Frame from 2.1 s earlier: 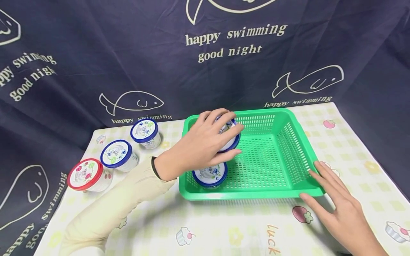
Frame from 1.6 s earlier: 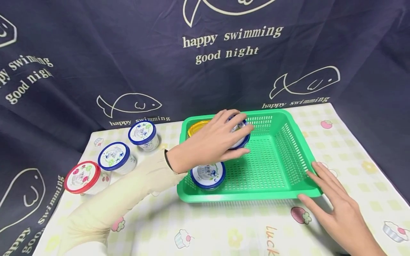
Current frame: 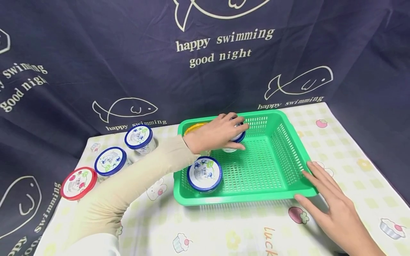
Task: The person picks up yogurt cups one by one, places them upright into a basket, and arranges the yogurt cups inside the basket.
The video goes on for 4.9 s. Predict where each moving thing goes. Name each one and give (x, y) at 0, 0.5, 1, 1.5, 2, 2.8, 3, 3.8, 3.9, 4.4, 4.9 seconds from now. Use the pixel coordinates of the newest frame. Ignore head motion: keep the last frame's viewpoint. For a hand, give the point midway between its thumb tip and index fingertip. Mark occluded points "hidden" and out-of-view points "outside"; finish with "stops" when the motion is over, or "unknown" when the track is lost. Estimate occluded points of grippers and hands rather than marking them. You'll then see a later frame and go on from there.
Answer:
left hand: (250, 139) (252, 142) (253, 144) (248, 145) (253, 143) (246, 134) (240, 132) (220, 136) (219, 136) (211, 137) (205, 139)

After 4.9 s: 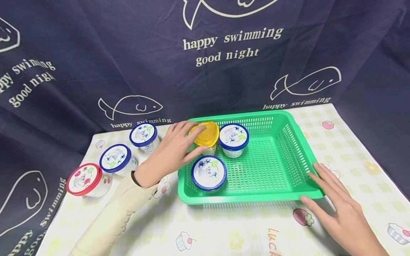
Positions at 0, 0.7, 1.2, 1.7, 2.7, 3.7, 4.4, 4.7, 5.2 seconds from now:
left hand: (210, 139) (194, 144) (184, 147) (168, 154) (134, 167) (106, 172) (104, 173) (103, 171) (102, 169)

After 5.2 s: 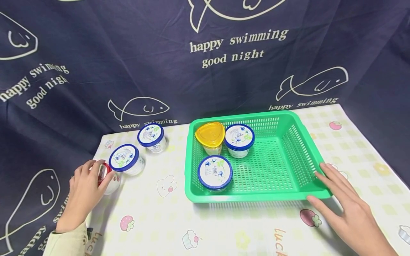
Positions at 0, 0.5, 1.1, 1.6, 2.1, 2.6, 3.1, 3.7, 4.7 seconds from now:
white yogurt cup with red lid: (98, 178) (98, 178) (95, 183) (101, 180) (114, 175) (127, 169) (137, 165) (152, 162) (193, 160)
left hand: (111, 168) (111, 167) (106, 171) (114, 170) (129, 166) (142, 161) (153, 157) (170, 156) (213, 159)

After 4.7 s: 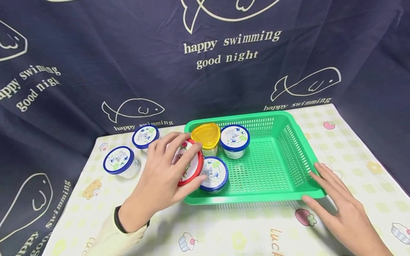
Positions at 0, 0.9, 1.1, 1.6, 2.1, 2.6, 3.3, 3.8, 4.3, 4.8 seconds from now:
white yogurt cup with red lid: (186, 163) (214, 159) (222, 156) (239, 161) (250, 168) (254, 174) (253, 174) (250, 174) stops
left hand: (207, 161) (238, 163) (246, 163) (262, 170) (272, 179) (276, 186) (276, 185) (272, 183) (271, 182) (254, 175)

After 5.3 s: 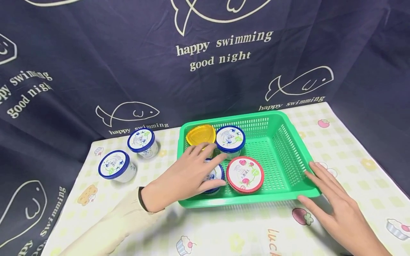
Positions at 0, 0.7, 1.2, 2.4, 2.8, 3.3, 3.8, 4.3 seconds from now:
left hand: (230, 169) (208, 164) (195, 159) (162, 150) (158, 144) (157, 135) (156, 132) (155, 132)

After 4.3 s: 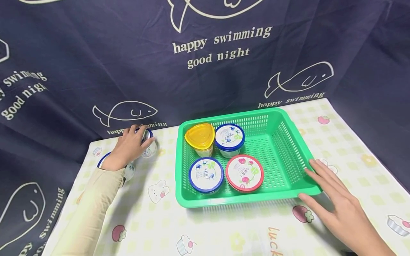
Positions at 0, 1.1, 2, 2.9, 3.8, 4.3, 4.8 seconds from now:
white yogurt cup with blue lid: (142, 142) (145, 140) (143, 126) (154, 117) (196, 118) (222, 120) (247, 120)
left hand: (153, 132) (156, 132) (152, 119) (164, 109) (211, 112) (238, 117) (264, 121)

